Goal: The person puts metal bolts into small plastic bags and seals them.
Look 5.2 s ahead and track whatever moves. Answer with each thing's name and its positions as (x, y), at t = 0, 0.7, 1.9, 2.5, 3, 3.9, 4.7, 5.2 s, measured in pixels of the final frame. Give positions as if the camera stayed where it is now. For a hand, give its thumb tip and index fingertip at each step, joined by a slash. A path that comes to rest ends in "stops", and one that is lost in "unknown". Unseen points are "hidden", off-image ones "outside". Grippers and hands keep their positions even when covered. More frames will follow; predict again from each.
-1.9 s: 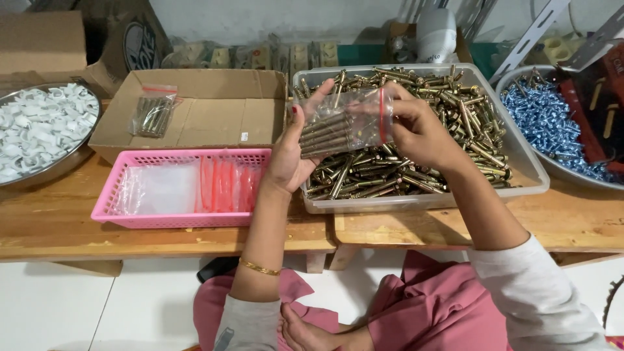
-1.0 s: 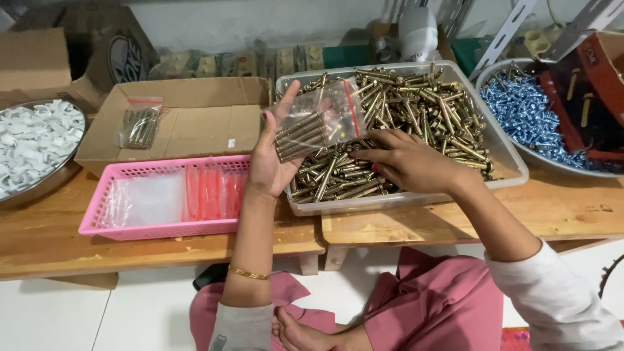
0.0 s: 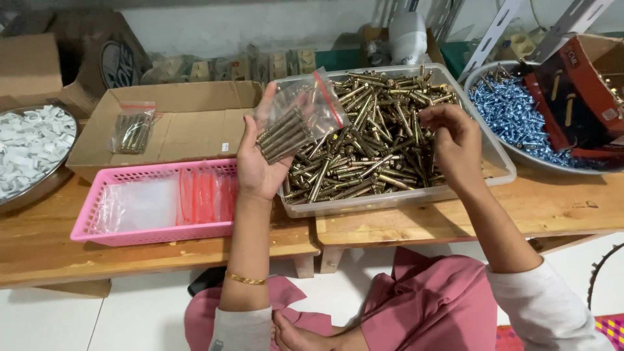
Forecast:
clear zip bag of brass bolts: (298, 119) (336, 133) (328, 137) (317, 132) (315, 132) (303, 126) stops
brass bolt: hidden (414, 116) (387, 95) (339, 107) (327, 108) hidden hidden hidden
left hand: (244, 112)/(270, 82) (282, 118)/(315, 91) (275, 122)/(308, 95) (266, 122)/(293, 90) (261, 123)/(287, 89) (249, 125)/(272, 89) stops
right hand: (439, 134)/(415, 114) (416, 122)/(400, 108) (367, 112)/(379, 94) (344, 133)/(336, 102) (357, 122)/(334, 106) (324, 114)/(321, 122) (312, 132)/(321, 119) (327, 120)/(308, 104)

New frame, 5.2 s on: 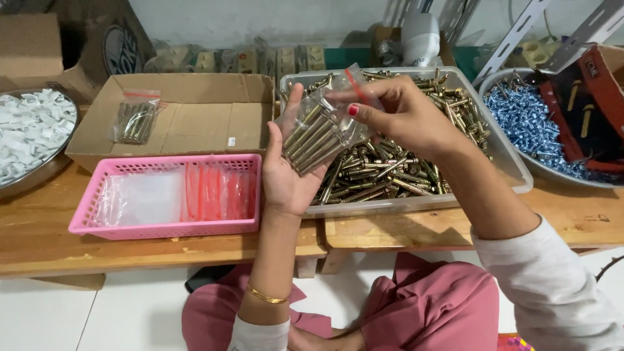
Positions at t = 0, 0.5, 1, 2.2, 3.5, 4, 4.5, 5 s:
clear zip bag of brass bolts: (325, 124) (325, 126) (338, 138) (343, 135) (337, 133) (329, 132) (332, 136) (337, 141)
brass bolt: hidden hidden hidden (462, 115) (384, 87) (345, 101) (334, 114) hidden
left hand: (271, 120)/(296, 86) (265, 126)/(296, 93) (279, 124)/(311, 98) (283, 124)/(318, 97) (280, 123)/(313, 96) (270, 126)/(300, 96) (279, 124)/(309, 98) (286, 123)/(319, 99)
right hand: (348, 118)/(330, 100) (357, 119)/(328, 105) (367, 141)/(341, 115) (465, 103)/(455, 107) (383, 98)/(399, 83) (371, 91)/(366, 85) (374, 109)/(374, 90) (382, 116)/(340, 110)

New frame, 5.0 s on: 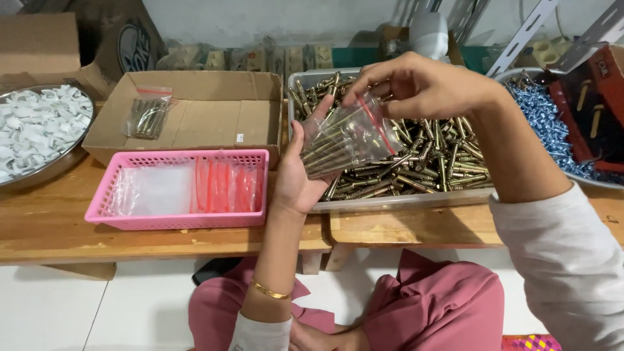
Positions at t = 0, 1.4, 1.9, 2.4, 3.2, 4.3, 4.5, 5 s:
clear zip bag of brass bolts: (346, 137) (347, 136) (313, 106) (336, 94) (370, 103) (358, 126) (368, 133) (391, 112)
left hand: (296, 119)/(329, 95) (332, 140)/(340, 116) (291, 111)/(297, 92) (362, 131)/(345, 98) (402, 144)/(391, 122) (376, 112)/(375, 102) (386, 106)/(395, 102) (395, 119)/(389, 102)
right hand: (392, 113)/(350, 106) (364, 115)/(372, 102) (343, 115)/(340, 111) (376, 61)/(370, 61) (397, 123)/(399, 98) (385, 157)/(385, 142) (380, 167)/(383, 147) (394, 145)/(393, 145)

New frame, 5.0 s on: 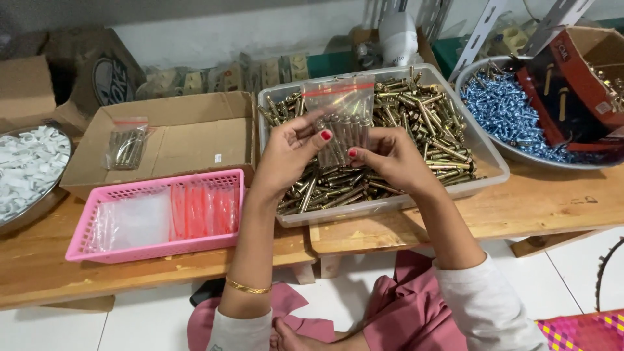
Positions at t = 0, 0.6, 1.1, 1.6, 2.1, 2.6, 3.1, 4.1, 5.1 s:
clear zip bag of brass bolts: (339, 124) (344, 126) (348, 140) (345, 150) (342, 154) (344, 154) (344, 156) (338, 153) (310, 143)
left hand: (337, 133)/(335, 115) (335, 133)/(331, 115) (337, 142)/(333, 124) (336, 139)/(333, 135) (323, 131)/(324, 128) (322, 132)/(329, 130) (342, 137)/(344, 133) (322, 130)/(335, 131) (286, 104)/(297, 81)
right hand: (350, 154)/(350, 154) (361, 133)/(357, 125) (346, 146)/(352, 127) (350, 149)/(351, 132) (369, 124)/(366, 123) (370, 124)/(367, 124) (349, 136)/(349, 134) (363, 127)/(347, 118) (329, 150)/(323, 132)

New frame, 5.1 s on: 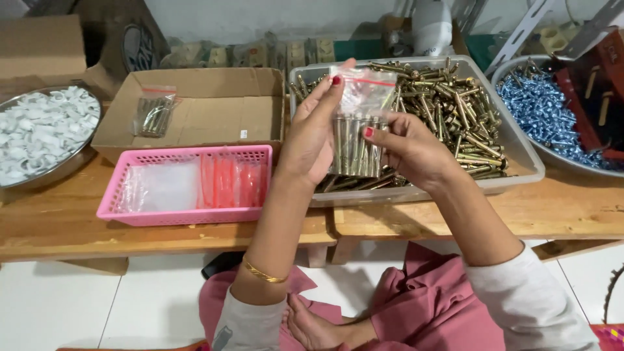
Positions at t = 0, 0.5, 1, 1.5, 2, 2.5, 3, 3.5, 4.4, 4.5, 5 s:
clear zip bag of brass bolts: (359, 123) (232, 135) (145, 102) (142, 94) (150, 106) (136, 95) (139, 102) (156, 120) stops
empty clear zip bag with red seal: hidden hidden hidden hidden hidden hidden hidden hidden (176, 162) (177, 164) (192, 139)
left hand: (341, 81)/(349, 61) (169, 180)/(189, 152) (203, 285)/(222, 258) (122, 84)/(129, 98) (124, 112)/(124, 109) (122, 102)/(124, 102) (147, 123)/(136, 105) (129, 133)/(131, 120) (194, 189)/(195, 182) (192, 187)/(194, 182) (203, 177)/(205, 172)
right hand: (369, 134)/(362, 117) (236, 124)/(237, 128) (142, 89)/(149, 97) (139, 76)/(147, 83) (151, 95)/(164, 99) (153, 93)/(139, 65) (145, 102)/(137, 92) (170, 138)/(162, 136) (210, 161)/(199, 156) (209, 161)/(198, 156) (215, 166)/(211, 161)

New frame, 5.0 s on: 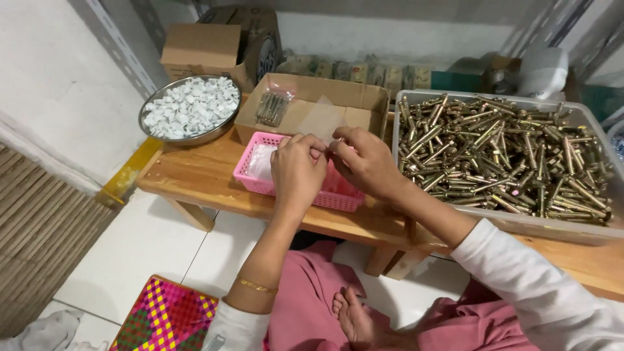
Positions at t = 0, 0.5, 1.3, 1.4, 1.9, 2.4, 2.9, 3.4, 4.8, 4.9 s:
empty clear zip bag with red seal: (322, 125) (445, 134) (508, 147) (503, 149) (497, 164) (490, 172) (490, 164) (495, 175) stops
left hand: (320, 158)/(323, 155) (448, 164)/(444, 164) (511, 147)/(507, 150) (508, 148)/(505, 150) (536, 200)/(535, 146) (490, 193)/(515, 154) (483, 185)/(499, 145) (499, 202)/(504, 157) (517, 199)/(522, 156) (514, 201)/(520, 157)
right hand: (334, 151)/(334, 145) (452, 161)/(460, 150) (494, 173)/(496, 176) (493, 175)/(494, 178) (483, 200)/(487, 184) (491, 202)/(494, 197) (502, 200)/(485, 164) (502, 202)/(501, 203) (539, 116)/(532, 101) (523, 124)/(524, 111)

